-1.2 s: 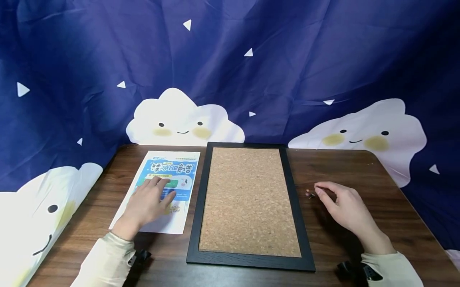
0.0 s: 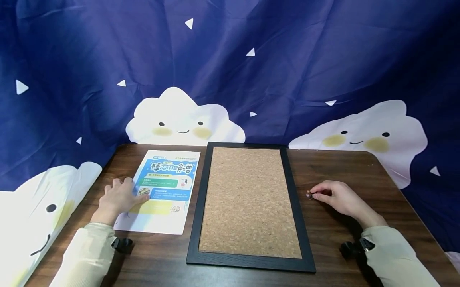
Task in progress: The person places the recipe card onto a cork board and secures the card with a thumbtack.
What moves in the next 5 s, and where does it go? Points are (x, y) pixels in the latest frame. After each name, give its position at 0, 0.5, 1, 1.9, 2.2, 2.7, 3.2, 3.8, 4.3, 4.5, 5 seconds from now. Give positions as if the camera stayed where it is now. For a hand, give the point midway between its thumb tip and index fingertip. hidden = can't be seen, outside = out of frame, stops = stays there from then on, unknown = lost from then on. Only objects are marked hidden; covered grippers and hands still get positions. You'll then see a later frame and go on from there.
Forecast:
colorful printed recipe card: (160, 189) (160, 189) (160, 189) (159, 188) (159, 188) (156, 186) (156, 183) (169, 184) (185, 184) (191, 186) (205, 186)
green thumbtack: (313, 195) (313, 195) (313, 195) (314, 196) (314, 195) (319, 197) (321, 197) (322, 198) (320, 198) stops
left hand: (144, 190) (145, 188) (145, 187) (135, 186) (133, 186) (127, 186) (129, 185) (144, 185) (160, 186) (166, 186) (181, 187)

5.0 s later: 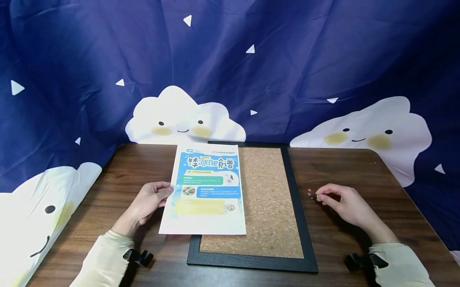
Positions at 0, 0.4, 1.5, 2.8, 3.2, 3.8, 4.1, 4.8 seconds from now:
colorful printed recipe card: (205, 186) (215, 189) (236, 191) (246, 191) stops
green thumbtack: (319, 198) (318, 198) (313, 197) (305, 195) (304, 195) (303, 195) (301, 195) (290, 191)
left hand: (181, 187) (191, 189) (211, 189) (221, 188) (222, 190) (221, 190) (216, 185) (223, 190)
right hand: (322, 196) (322, 197) (316, 195) (308, 193) (307, 194) (306, 194) (304, 193) (293, 189)

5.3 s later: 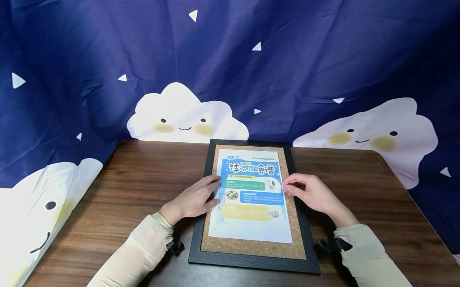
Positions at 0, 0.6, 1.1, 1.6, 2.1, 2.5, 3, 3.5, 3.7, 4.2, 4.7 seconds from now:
green thumbtack: (285, 188) (276, 183) (269, 178) (265, 175) (261, 171) (258, 169) (253, 167) (249, 164) (247, 164) (243, 162) (237, 160)
right hand: (289, 187) (280, 182) (273, 177) (270, 174) (267, 170) (262, 168) (257, 166) (253, 164) (252, 162) (246, 160) (242, 158)

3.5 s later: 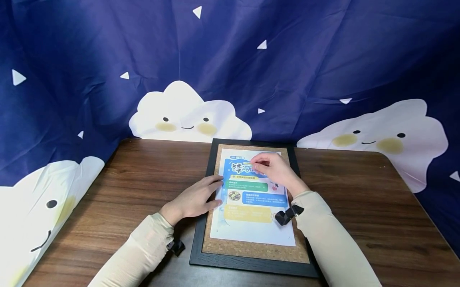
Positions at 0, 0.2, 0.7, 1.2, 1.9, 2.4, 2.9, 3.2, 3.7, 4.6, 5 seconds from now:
green thumbtack: (252, 165) (250, 164) (245, 163) (240, 160) (231, 157) (228, 155) (226, 153) (225, 152) (225, 151) hidden hidden
right hand: (256, 164) (255, 163) (249, 161) (245, 159) (236, 154) (232, 153) stops

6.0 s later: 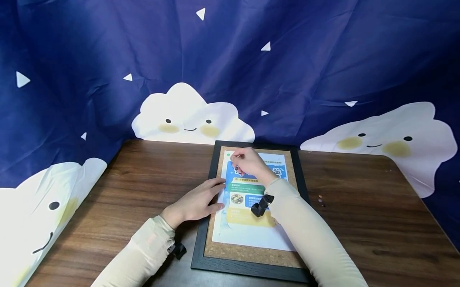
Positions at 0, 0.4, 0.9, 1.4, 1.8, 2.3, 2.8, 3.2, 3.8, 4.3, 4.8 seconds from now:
right hand: (236, 158) (243, 163) (260, 169) (278, 176) (294, 181) (305, 183) (319, 184) (328, 189) (328, 194) (326, 196) (329, 194)

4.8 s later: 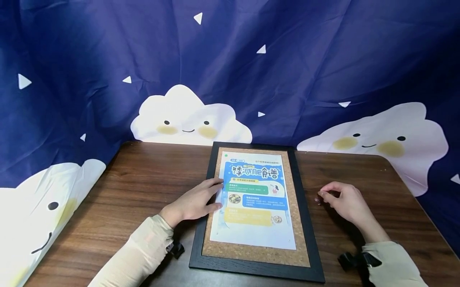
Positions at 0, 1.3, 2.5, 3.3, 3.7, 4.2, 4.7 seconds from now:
orange thumbtack: (320, 193) (312, 190) (309, 184) (304, 178) (299, 178) (294, 174) (289, 167)
right hand: (325, 193) (318, 188) (314, 183) (309, 178) (305, 177) (300, 175) (293, 169)

